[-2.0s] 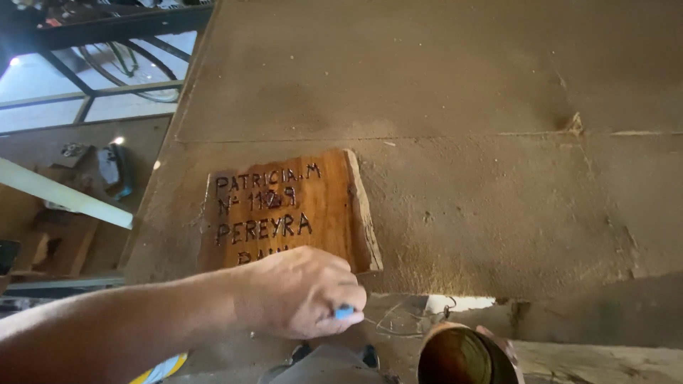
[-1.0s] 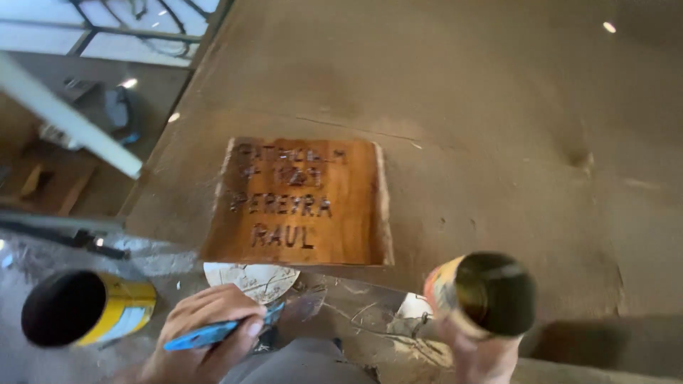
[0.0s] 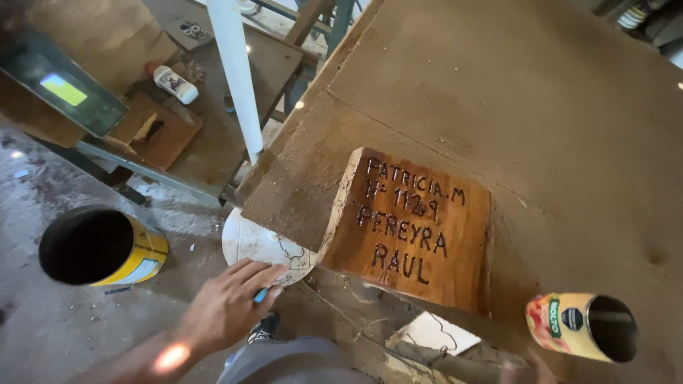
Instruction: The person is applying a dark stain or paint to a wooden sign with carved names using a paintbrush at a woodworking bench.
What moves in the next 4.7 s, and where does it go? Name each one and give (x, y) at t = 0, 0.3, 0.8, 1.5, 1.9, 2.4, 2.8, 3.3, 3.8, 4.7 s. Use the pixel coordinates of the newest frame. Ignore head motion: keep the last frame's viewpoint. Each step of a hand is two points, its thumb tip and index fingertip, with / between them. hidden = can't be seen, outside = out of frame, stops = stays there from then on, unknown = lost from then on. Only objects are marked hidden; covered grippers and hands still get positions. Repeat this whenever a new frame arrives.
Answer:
blue-handled paintbrush: (263, 293) (281, 285) (296, 282) (280, 276) (239, 293) outside outside outside outside outside
wooden sign with carved names: (410, 227) (410, 227) (403, 228) (397, 236) (403, 242) stops
left hand: (278, 289)/(286, 263) (295, 287)/(303, 257) (307, 286)/(314, 250) (287, 274)/(298, 243) (240, 301)/(250, 281) outside outside outside outside outside
right hand: (508, 358)/(523, 348) (473, 341)/(497, 315) (469, 344)/(495, 315) (450, 374)/(476, 347) outside/(465, 365) outside outside outside/(519, 358) (503, 359)/(491, 335) (503, 362)/(492, 337)

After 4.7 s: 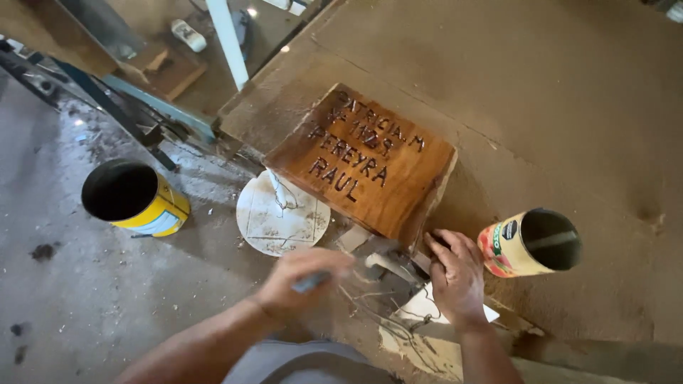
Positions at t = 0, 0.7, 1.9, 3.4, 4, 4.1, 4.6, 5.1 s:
blue-handled paintbrush: (336, 272) (311, 279) (314, 276) (246, 212) (185, 188) (179, 177) (165, 214) (182, 216)
left hand: (342, 279)/(348, 271) (318, 290)/(329, 275) (323, 301)/(296, 289) (251, 219)/(259, 207) (182, 192)/(192, 181) (174, 182)/(186, 173) (160, 222)/(169, 210) (180, 225)/(188, 213)
right hand: (438, 261)/(430, 236) (437, 264)/(427, 239) (433, 263)/(423, 238) (428, 262)/(424, 239) (426, 247)/(424, 229) (408, 206)/(408, 189) (339, 74)/(361, 93) (326, 76)/(348, 100)

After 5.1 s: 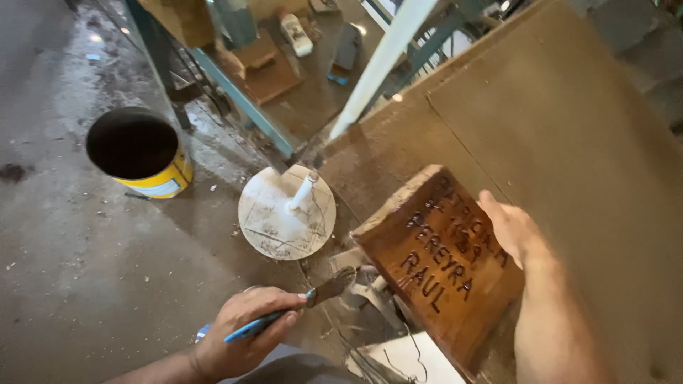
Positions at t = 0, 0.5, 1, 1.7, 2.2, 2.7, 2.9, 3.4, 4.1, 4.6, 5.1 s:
blue-handled paintbrush: (297, 304) (300, 299) (337, 306) (346, 325) (336, 331) (285, 287) (313, 335) (281, 288) (295, 315) (320, 309) (342, 351)
left hand: (293, 315)/(303, 301) (299, 316)/(307, 298) (326, 329)/(346, 306) (339, 346)/(356, 329) (328, 348)/(345, 331) (281, 310)/(296, 296) (317, 364)/(324, 351) (286, 294)/(305, 278) (296, 322)/(308, 302) (299, 330)/(319, 311) (324, 363)/(347, 351)
right hand: (484, 192)/(477, 206) (476, 202)/(477, 206) (476, 204)/(480, 206) stops

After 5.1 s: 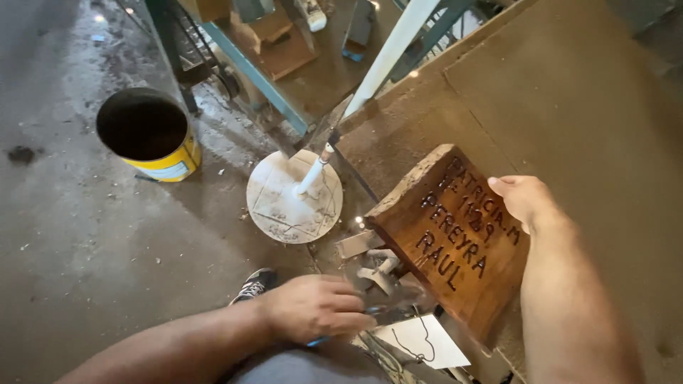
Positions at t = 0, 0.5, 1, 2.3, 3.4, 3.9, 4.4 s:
blue-handled paintbrush: (365, 316) (309, 264) (316, 257) (310, 235) (462, 374) outside outside
left hand: (348, 327)/(369, 317) (319, 274)/(331, 264) (324, 262)/(335, 252) (311, 256)/(320, 245) (455, 381)/(463, 377) outside outside
right hand: (491, 180)/(494, 182) (493, 185)/(497, 185) (497, 182)/(499, 184) (497, 183)/(500, 184) outside outside outside

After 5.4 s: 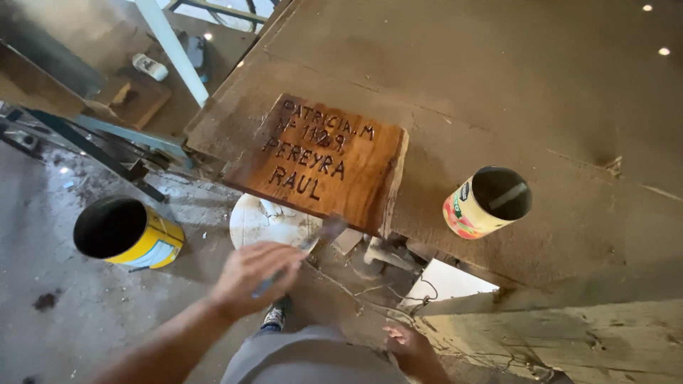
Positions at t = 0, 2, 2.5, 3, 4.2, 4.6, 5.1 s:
blue-handled paintbrush: (301, 254) (510, 158) (523, 175) (517, 182) (475, 183) (322, 221) (310, 236)
left hand: (298, 269)/(307, 260) (515, 160)/(506, 160) (525, 183)/(509, 190) (519, 184)/(522, 184) (471, 192)/(480, 191) (313, 229)/(327, 222) (306, 246)/(312, 237)

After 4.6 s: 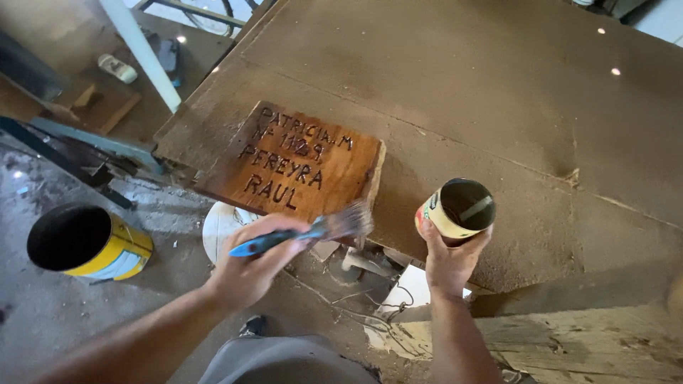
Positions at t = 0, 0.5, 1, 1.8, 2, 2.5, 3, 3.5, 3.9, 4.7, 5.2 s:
blue-handled paintbrush: (304, 234) (291, 247) (309, 251) (231, 251) (167, 240) (190, 247) (139, 219) (68, 150) (48, 110) (166, 63) (225, 90)
wooden sign with carved names: (297, 172) (297, 172) (297, 172) (297, 172) (297, 172) (297, 172) (297, 172) (297, 172) (275, 162) (309, 196) (299, 194)
left hand: (294, 242)/(309, 234) (287, 257)/(293, 248) (304, 268)/(311, 260) (225, 267)/(232, 250) (167, 248)/(171, 237) (188, 256)/(196, 242) (136, 227)/(143, 214) (60, 150)/(73, 148) (30, 116)/(49, 110) (159, 88)/(169, 70) (214, 113)/(229, 96)
right hand: (421, 216)/(483, 206) (413, 215)/(474, 207) (418, 218)/(479, 209) (423, 230)/(478, 213) (422, 231)/(476, 215) (418, 232)/(475, 219) unknown

